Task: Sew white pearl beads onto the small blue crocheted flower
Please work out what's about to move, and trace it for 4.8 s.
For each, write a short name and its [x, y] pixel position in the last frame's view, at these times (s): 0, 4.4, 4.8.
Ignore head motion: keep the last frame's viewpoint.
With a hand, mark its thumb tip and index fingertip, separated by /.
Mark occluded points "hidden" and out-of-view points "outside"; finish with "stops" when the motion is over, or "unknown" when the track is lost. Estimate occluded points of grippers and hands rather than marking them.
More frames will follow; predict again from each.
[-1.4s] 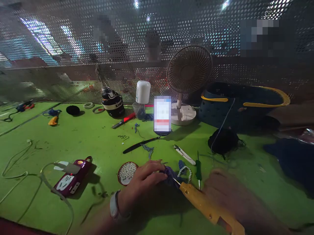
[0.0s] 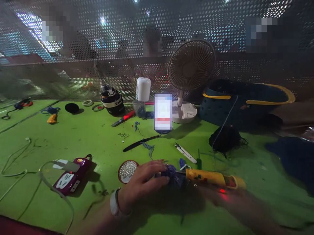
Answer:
yellow hot glue gun: [215, 180] hidden [307, 206]

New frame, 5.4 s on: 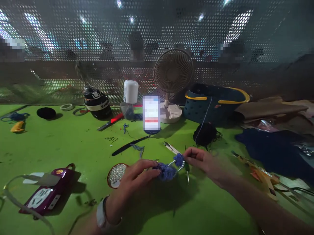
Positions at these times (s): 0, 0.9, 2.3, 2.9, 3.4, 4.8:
blue crocheted flower with pearl loop: [168, 170] [169, 172] [168, 169] [170, 175] [168, 176] [141, 157]
left hand: [154, 175]/[160, 172] [157, 183]/[163, 177] [160, 176]/[161, 172] [162, 182]/[166, 177] [160, 183]/[163, 178] [137, 156]/[141, 157]
right hand: [182, 158]/[182, 161] [174, 164]/[173, 162] [186, 159]/[186, 157] [180, 178]/[175, 182] [180, 179]/[179, 183] [196, 155]/[203, 159]

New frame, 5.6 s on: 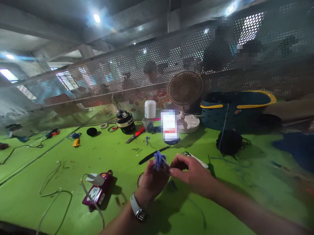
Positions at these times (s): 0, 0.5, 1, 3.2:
blue crocheted flower with pearl loop: [160, 162] [161, 160] [180, 175] [185, 177]
left hand: [156, 159]/[162, 160] [159, 159]/[162, 159] [179, 182]/[176, 164] [180, 184]/[183, 177]
right hand: [170, 170]/[171, 170] [185, 150]/[195, 163] [190, 180]/[185, 171] unknown

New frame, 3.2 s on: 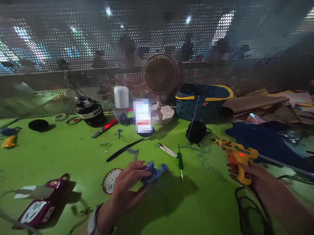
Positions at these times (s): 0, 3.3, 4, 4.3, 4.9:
blue crocheted flower with pearl loop: [152, 173] [151, 162] [152, 153] stops
left hand: [147, 181]/[149, 174] [149, 164]/[152, 159] [151, 161]/[152, 160] [152, 171]/[153, 163] [150, 174]/[154, 160]

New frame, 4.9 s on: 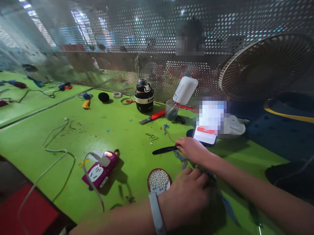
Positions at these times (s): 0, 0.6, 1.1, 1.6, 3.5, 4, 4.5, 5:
blue crocheted flower with pearl loop: [210, 176] [208, 175] [205, 173] [199, 173] [207, 175] [206, 175] [207, 177] [207, 178]
left hand: [208, 203]/[214, 186] [208, 205]/[212, 188] [209, 203]/[220, 184] [198, 192]/[211, 180] [219, 188]/[225, 183] [214, 186]/[223, 176] [284, 220]/[268, 218] outside
right hand: [177, 146]/[175, 148] [184, 128]/[182, 130] [183, 145]/[184, 145] [239, 137]/[232, 130] unknown

